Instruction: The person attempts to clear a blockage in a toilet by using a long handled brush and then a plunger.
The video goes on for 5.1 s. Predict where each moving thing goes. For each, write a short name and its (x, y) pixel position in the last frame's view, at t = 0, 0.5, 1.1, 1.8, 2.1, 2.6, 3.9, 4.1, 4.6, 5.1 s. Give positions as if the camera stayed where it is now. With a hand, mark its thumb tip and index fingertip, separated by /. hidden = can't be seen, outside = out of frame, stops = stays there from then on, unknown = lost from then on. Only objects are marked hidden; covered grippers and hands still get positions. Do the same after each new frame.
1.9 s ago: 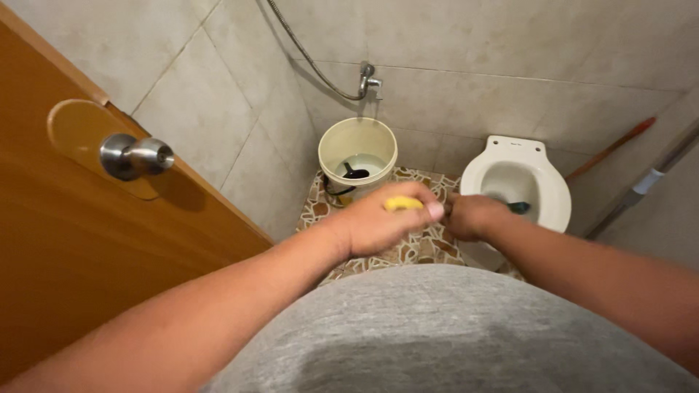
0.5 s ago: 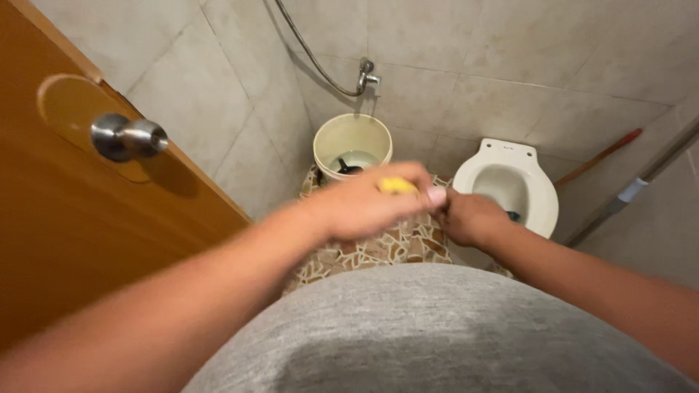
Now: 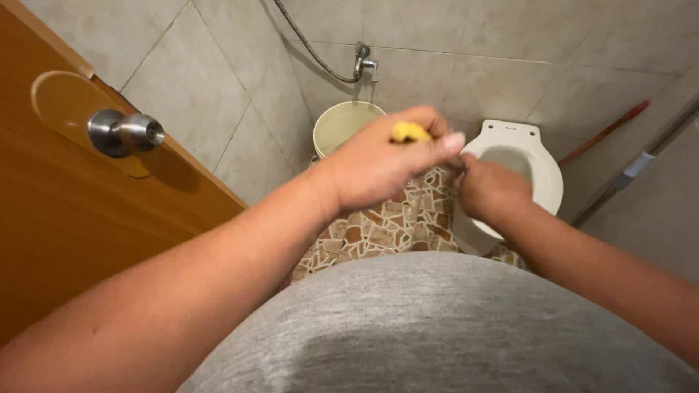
long-handled scrub brush with yellow grip: (457, 164) (449, 155) (431, 178) (429, 195) (438, 206) (455, 177) (454, 172) (451, 175) (456, 180) (441, 176)
left hand: (451, 145)/(442, 157) (438, 121)/(425, 140) (399, 147)/(406, 166) (411, 177)/(406, 198) (432, 201)/(426, 206) (455, 164)/(450, 177) (451, 152)/(436, 167) (450, 154)/(439, 167) (457, 167)/(447, 176) (418, 128)/(422, 161)
right hand: (460, 182)/(463, 169) (456, 167)/(465, 158) (440, 195)/(449, 186) (428, 205)/(441, 192) (434, 211)/(440, 201) (456, 188)/(458, 177) (458, 186)/(467, 180) (449, 186)/(456, 175) (454, 192)/(460, 183) (444, 186)/(450, 179)

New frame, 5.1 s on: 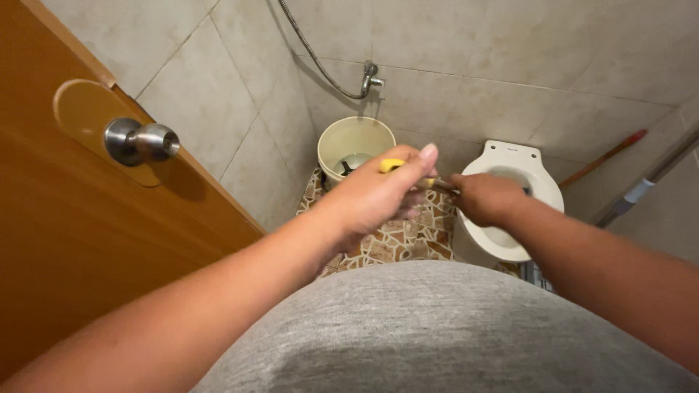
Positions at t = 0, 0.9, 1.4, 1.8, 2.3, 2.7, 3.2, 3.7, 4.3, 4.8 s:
long-handled scrub brush with yellow grip: (446, 188) (444, 195) (439, 192) (446, 179) (450, 192) (453, 205) (459, 194) (476, 191) (463, 174) (424, 176)
left hand: (426, 141)/(429, 172) (426, 138)/(424, 181) (409, 145)/(417, 182) (413, 134)/(424, 168) (444, 145)/(437, 183) (441, 197)/(436, 216) (456, 181)/(449, 192) (495, 172)/(478, 181) (448, 118)/(450, 135) (307, 50)/(324, 109)
right hand: (448, 197)/(454, 190) (446, 208)/(451, 197) (448, 201)/(451, 192) (457, 196)/(462, 189) (453, 208)/(462, 196) (453, 219)/(459, 208) (454, 197)/(463, 195) (468, 198)/(477, 198) (460, 187)/(467, 180) (446, 207)/(459, 191)

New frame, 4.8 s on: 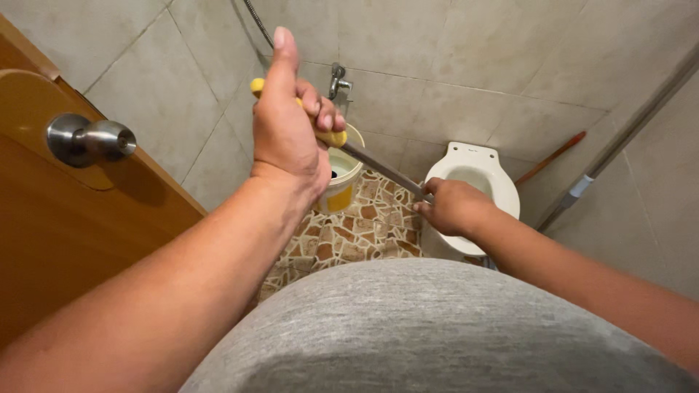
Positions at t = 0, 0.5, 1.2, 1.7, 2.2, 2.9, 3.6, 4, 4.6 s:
long-handled scrub brush with yellow grip: (393, 176) (405, 185) (405, 156) (406, 167) (415, 170) (438, 149) (430, 153) (425, 152) (422, 173)
left hand: (275, 50)/(295, 110) (318, 87)/(332, 136) (239, 37)/(287, 74) (270, 62)/(299, 89) (316, 46)/(336, 93) outside/(407, 58) (402, 6)/(382, 79) outside/(372, 82) (385, 68)/(369, 124)
right hand: (415, 207)/(426, 191) (428, 202)/(441, 195) (416, 214)/(428, 187) (425, 224)/(435, 212) (425, 232)/(433, 227) (425, 217)/(434, 207) (431, 212)/(436, 208) (436, 210)/(439, 209) (443, 184)/(465, 165)

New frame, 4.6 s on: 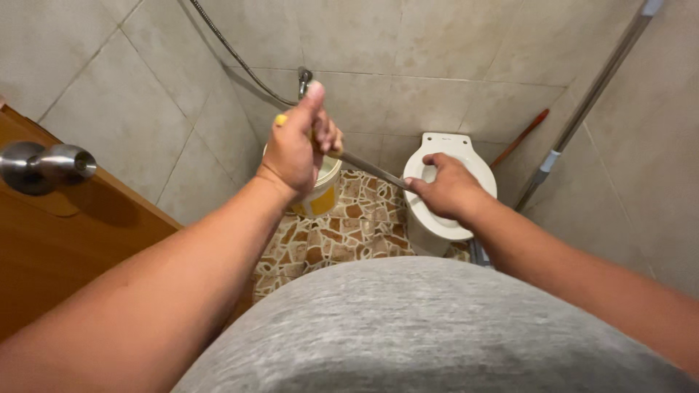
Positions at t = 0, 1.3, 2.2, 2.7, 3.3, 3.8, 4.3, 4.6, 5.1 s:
long-handled scrub brush with yellow grip: (380, 174) (386, 181) (369, 188) (357, 181) (378, 183) (379, 187) (389, 189) (384, 196) (385, 209)
left hand: (320, 75)/(315, 131) (335, 113)/(338, 158) (350, 137)/(345, 177) (318, 122)/(322, 169) (369, 139)/(372, 178) (362, 151)/(372, 181) (384, 169)/(382, 181) (377, 174)/(378, 196) (370, 189)/(375, 210)
right hand: (406, 181)/(426, 160) (392, 199)/(406, 175) (364, 202)/(375, 190) (360, 201)/(376, 191) (372, 200)/(367, 187) (380, 203)/(378, 195) (390, 212)/(384, 197) (387, 211)/(385, 199) (380, 221)/(384, 212)

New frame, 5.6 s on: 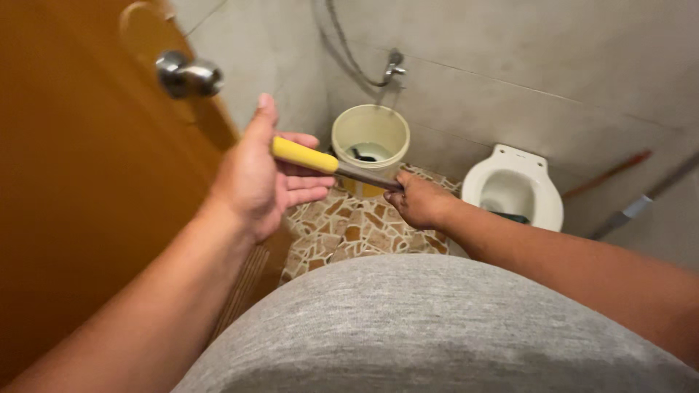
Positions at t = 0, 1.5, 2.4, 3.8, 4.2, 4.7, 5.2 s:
long-handled scrub brush with yellow grip: (377, 179) (367, 198) (420, 178) (375, 204) (348, 207) (346, 228) (359, 234)
left hand: (263, 99)/(317, 142) (322, 161)/(330, 167) (407, 135)/(406, 164) (321, 165)/(337, 178) (266, 171)/(285, 184) (264, 193)/(283, 204) (309, 198)/(324, 210)
right hand: (386, 196)/(397, 191) (378, 215)/(392, 207) (417, 197)/(424, 193) (380, 218)/(392, 217) (369, 221)/(379, 215) (371, 241)/(385, 235) (369, 243)/(379, 230)

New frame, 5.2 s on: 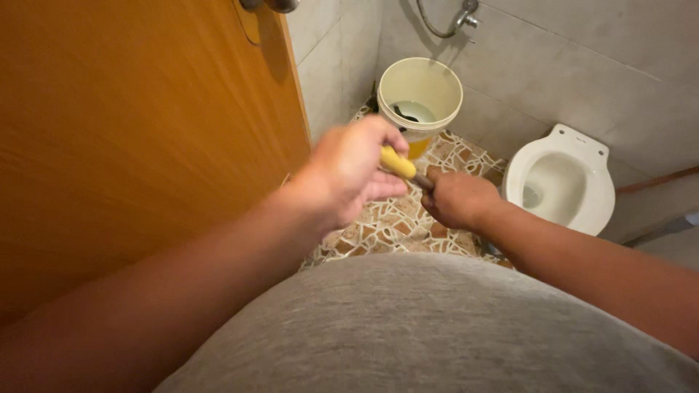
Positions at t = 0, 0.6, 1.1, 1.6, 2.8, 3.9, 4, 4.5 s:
long-handled scrub brush with yellow grip: (423, 182) (429, 189) (449, 173) (492, 155) (477, 150) (394, 257) (400, 266) (464, 294)
left hand: (392, 128)/(401, 145) (402, 139)/(408, 152) (438, 115)/(442, 133) (490, 134)/(490, 143) (428, 157)/(430, 148) (347, 253)/(327, 277) (359, 274)/(335, 289) (480, 331)/(466, 318)
right hand: (422, 196)/(434, 185) (426, 208)/(432, 200) (443, 190)/(446, 183) (479, 170)/(486, 160) (477, 171)/(496, 143) (419, 238)/(406, 239) (425, 248)/(417, 250) (467, 262)/(454, 250)

